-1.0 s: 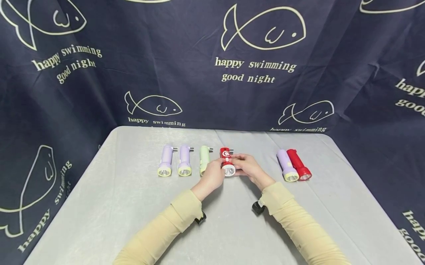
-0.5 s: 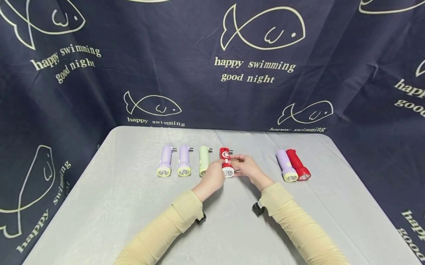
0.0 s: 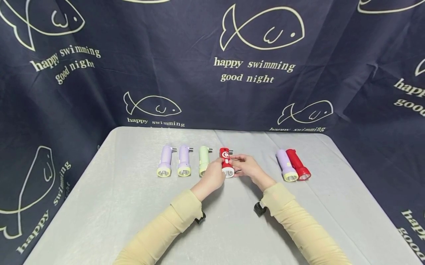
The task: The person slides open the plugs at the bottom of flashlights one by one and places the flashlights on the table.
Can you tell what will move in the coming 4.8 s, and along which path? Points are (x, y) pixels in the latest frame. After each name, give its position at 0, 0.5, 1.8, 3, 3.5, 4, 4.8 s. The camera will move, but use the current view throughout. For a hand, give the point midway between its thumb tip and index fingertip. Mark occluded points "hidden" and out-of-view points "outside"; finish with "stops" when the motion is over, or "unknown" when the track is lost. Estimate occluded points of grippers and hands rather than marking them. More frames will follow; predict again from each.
purple flashlight with yellow rim: (286, 165) (286, 165) hidden (284, 161) (283, 162) (281, 159) (277, 156)
left hand: (227, 166) (229, 164) (247, 152) (255, 159) stops
right hand: (234, 161) (240, 159) (270, 149) (289, 158) (289, 158) (287, 157) (281, 151)

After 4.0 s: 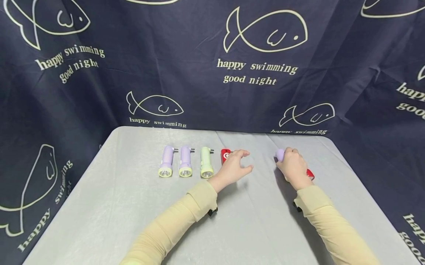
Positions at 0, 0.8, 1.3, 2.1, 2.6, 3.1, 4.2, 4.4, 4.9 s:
purple flashlight with yellow rim: (283, 161) (279, 158) (272, 155) (259, 152) (253, 151) (252, 151) (245, 155) stops
left hand: (255, 160) (254, 158) (254, 155) (256, 150) (253, 148) (253, 147) (244, 147) stops
right hand: (288, 159) (283, 153) (276, 150) (264, 149) (258, 148) (256, 147) (251, 150) (251, 152) (249, 155)

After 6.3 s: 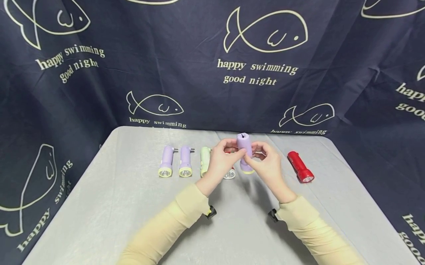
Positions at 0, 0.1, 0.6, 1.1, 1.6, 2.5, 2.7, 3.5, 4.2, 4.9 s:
purple flashlight with yellow rim: (245, 153) (244, 153) (244, 154) (239, 153) (239, 156) (232, 159) stops
left hand: (246, 147) (246, 147) (245, 147) (242, 146) (241, 148) (234, 150) (233, 150) (234, 145) stops
right hand: (252, 151) (252, 152) (250, 152) (247, 152) (243, 153) (238, 157) (238, 157) (238, 155) (237, 156) (239, 153)

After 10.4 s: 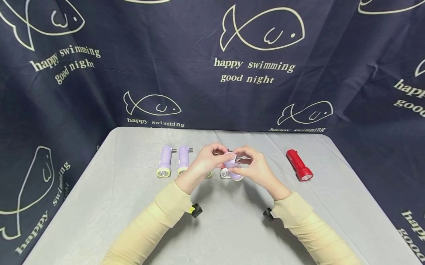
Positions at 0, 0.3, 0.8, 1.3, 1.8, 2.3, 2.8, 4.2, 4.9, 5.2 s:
purple flashlight with yellow rim: (234, 166) (234, 165) (235, 162) (237, 159) (241, 156) (243, 155) (244, 153) (249, 151) (251, 154) (250, 158)
left hand: (235, 155) (235, 154) (236, 148) (237, 148) (241, 157) (242, 159) (244, 156) (252, 154) (253, 159) (253, 160)
right hand: (235, 162) (236, 161) (241, 155) (244, 150) (248, 146) (251, 145) (252, 142) (256, 143) (257, 146) (255, 149)

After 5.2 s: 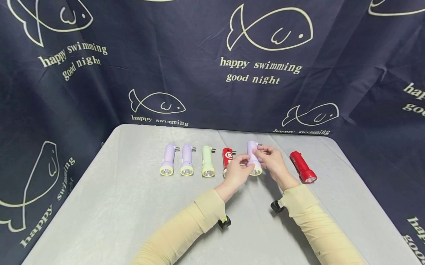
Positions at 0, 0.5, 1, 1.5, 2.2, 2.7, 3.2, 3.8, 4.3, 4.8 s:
left hand: (257, 161) (257, 163) (257, 165) (257, 168) (257, 169) (257, 168) (258, 171) (262, 167) (265, 165) (265, 166)
right hand: (259, 150) (258, 153) (257, 155) (257, 158) (256, 158) (257, 158) (264, 156) (285, 152) (296, 154) (302, 157)

